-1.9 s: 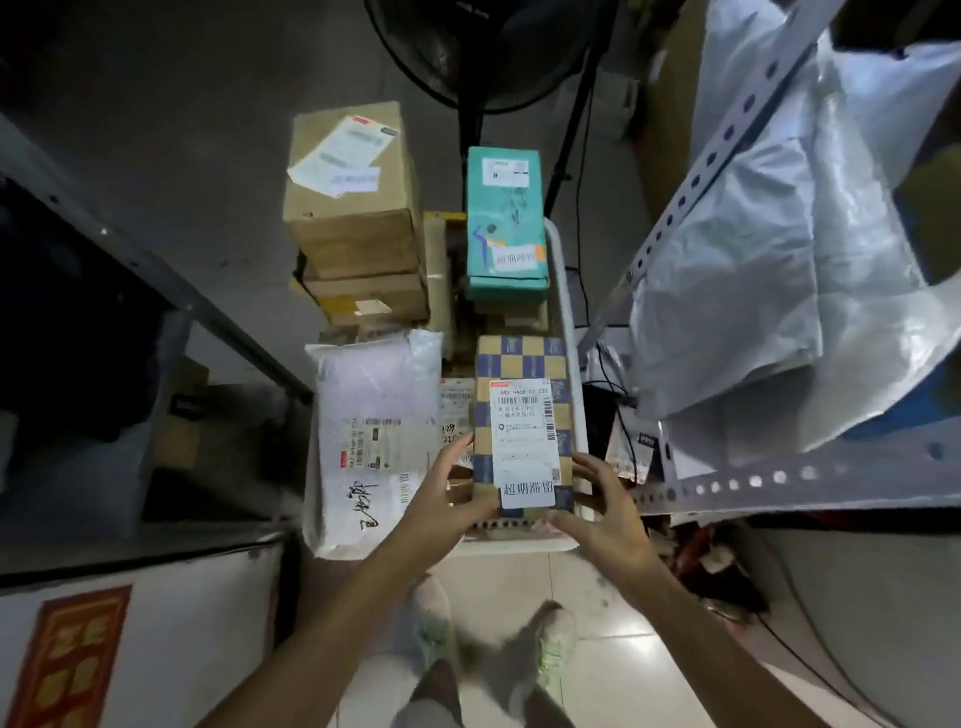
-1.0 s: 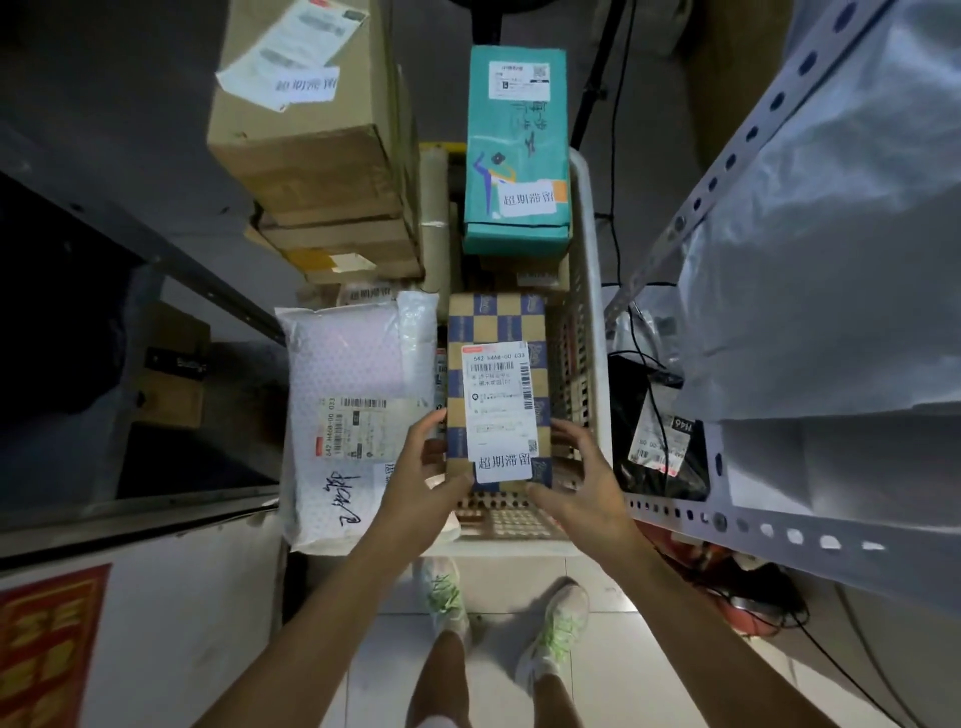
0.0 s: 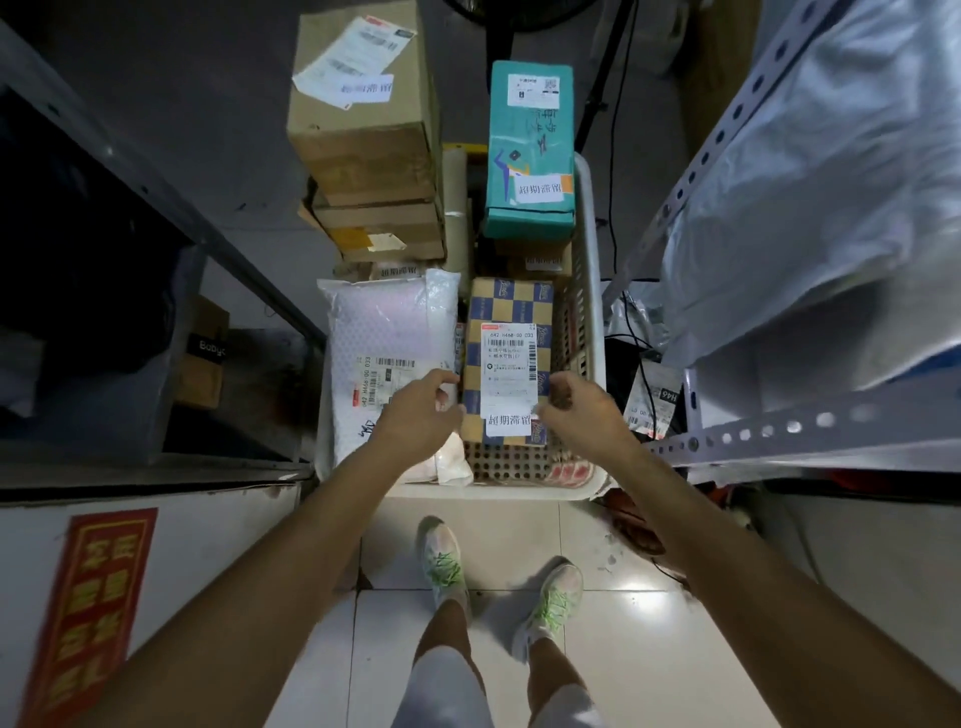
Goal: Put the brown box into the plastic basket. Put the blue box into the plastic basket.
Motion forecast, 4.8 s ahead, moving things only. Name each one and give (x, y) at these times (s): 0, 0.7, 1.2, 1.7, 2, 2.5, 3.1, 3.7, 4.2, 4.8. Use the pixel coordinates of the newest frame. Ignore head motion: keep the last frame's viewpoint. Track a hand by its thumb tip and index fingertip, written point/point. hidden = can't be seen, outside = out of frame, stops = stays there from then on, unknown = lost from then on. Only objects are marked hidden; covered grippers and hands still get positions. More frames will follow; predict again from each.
left hand: (458, 405)/(457, 377) outside unknown
right hand: (535, 405)/(543, 383) outside unknown

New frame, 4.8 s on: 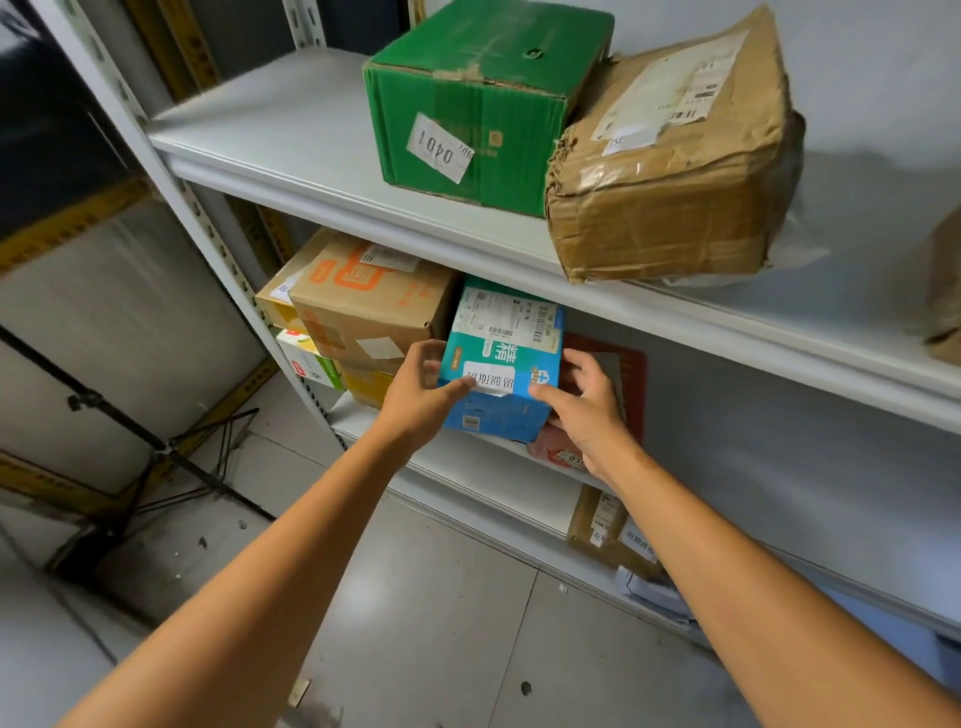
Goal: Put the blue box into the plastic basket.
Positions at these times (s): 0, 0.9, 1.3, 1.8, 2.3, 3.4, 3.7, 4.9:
blue and teal box: (503, 359) (722, 523) outside outside hidden hidden hidden hidden
left hand: (470, 376)/(448, 346) (677, 579)/(664, 493) outside outside unknown
right hand: (530, 387)/(555, 352) (785, 631)/(833, 581) outside unknown

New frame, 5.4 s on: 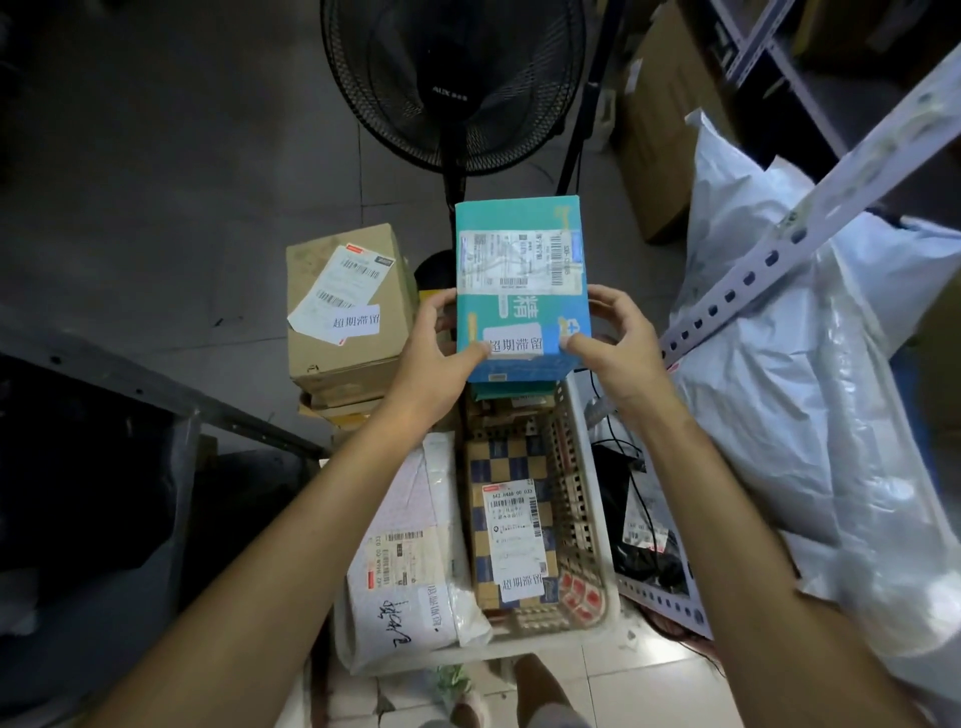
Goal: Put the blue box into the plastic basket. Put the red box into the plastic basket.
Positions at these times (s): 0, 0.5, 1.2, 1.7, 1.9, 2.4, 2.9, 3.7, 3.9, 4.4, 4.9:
blue and teal box: (521, 290) (517, 288) (504, 297) (473, 306) (466, 306) (474, 316) (474, 316) hidden hidden hidden hidden
left hand: (485, 339)/(461, 290) (484, 332)/(461, 282) (475, 335)/(448, 290) (442, 350)/(414, 302) (439, 354)/(405, 306) (417, 334)/(407, 294) (219, 330)/(206, 276) unknown
right hand: (564, 335)/(579, 292) (561, 328)/(573, 287) (553, 323)/(567, 288) (526, 334)/(541, 305) (519, 339)/(532, 309) (523, 302)/(530, 278) (373, 300)/(389, 251) unknown

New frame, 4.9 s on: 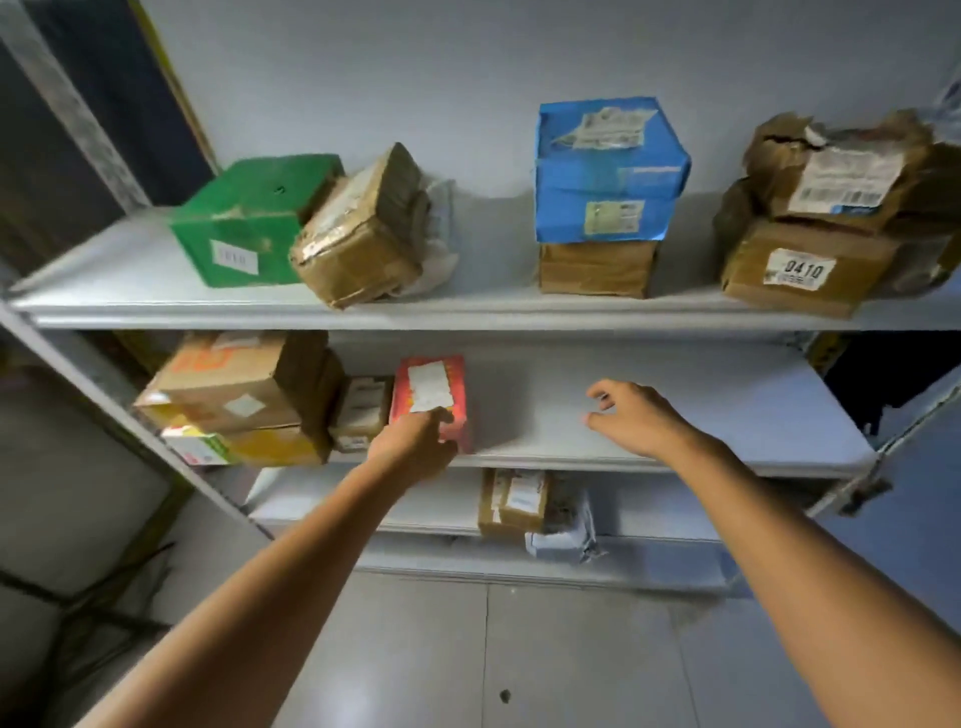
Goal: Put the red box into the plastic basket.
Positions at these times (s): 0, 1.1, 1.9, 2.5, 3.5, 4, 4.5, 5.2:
red box with white label: (431, 399) (420, 395) (441, 409) (448, 419) (596, 460) outside outside hidden
left hand: (455, 439)/(455, 415) (402, 414)/(395, 395) (430, 437)/(411, 411) (429, 449)/(416, 416) (552, 494)/(559, 429) (912, 671)/(955, 581) outside unknown
right hand: (586, 414)/(590, 393) (436, 411)/(455, 389) (461, 428)/(475, 402) (472, 438)/(484, 409) (612, 508)/(643, 473) outside outside unknown

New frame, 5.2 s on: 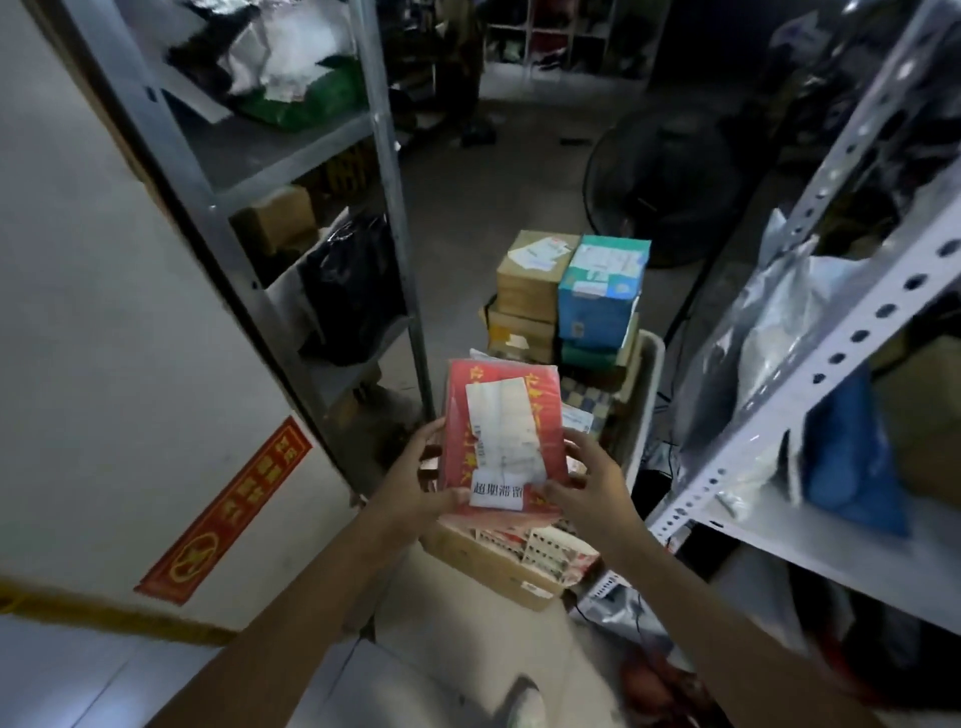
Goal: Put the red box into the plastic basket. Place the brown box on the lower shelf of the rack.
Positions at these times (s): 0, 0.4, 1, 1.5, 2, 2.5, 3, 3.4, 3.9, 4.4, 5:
red box with white label: (503, 441) (512, 396) (506, 367) (513, 372) (514, 376) (516, 377) (516, 377) (516, 377) hidden hidden hidden
left hand: (480, 495)/(450, 422) (481, 423)/(469, 364) (468, 373)/(473, 335) (475, 375)/(479, 339) (478, 378)/(479, 346) (479, 350)/(485, 337) (459, 263)/(459, 248) (332, 233)/(317, 214) outside unknown
right hand: (533, 486)/(547, 435) (529, 420)/(551, 383) (503, 377)/(532, 358) (511, 381)/(539, 364) (514, 385)/(542, 369) (535, 359)/(542, 355) (530, 273)/(538, 260) (426, 221)/(423, 202) outside unknown

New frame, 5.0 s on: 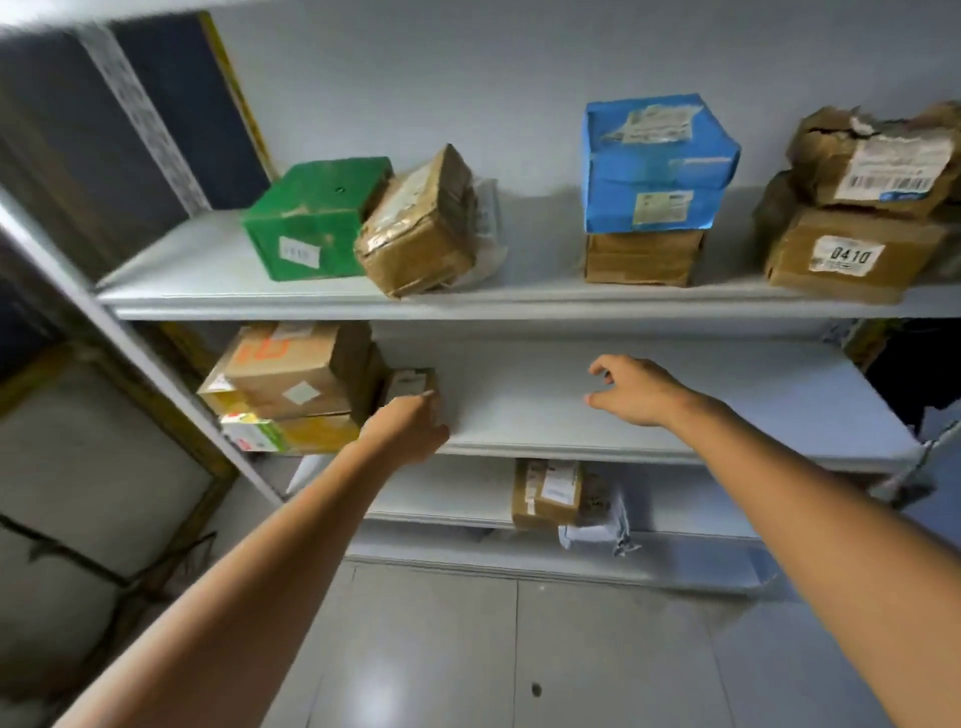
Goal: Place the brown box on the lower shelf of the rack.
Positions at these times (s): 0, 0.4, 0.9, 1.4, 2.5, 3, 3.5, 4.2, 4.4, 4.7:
brown box with orange print: (297, 368) (297, 368) (297, 368) (293, 368) (305, 386) (329, 406) (325, 422) (250, 337) (264, 304) (285, 265)
left hand: (446, 427)/(442, 408) (286, 434)/(281, 416) (214, 391)/(207, 380) (245, 368)/(222, 359) (252, 407)/(240, 387) (277, 445)/(255, 419) (276, 489)/(237, 452) (181, 445)/(138, 386) (167, 416)/(147, 342) (212, 369)/(177, 311)
right hand: (584, 397)/(593, 370) (419, 394)/(428, 374) (327, 369)/(340, 357) (303, 359)/(335, 341) (325, 398)/(352, 367) (360, 432)/(389, 390) (378, 458)/(401, 398) (324, 401)/(341, 334) (342, 362)/(375, 292) (345, 315)/(385, 250)

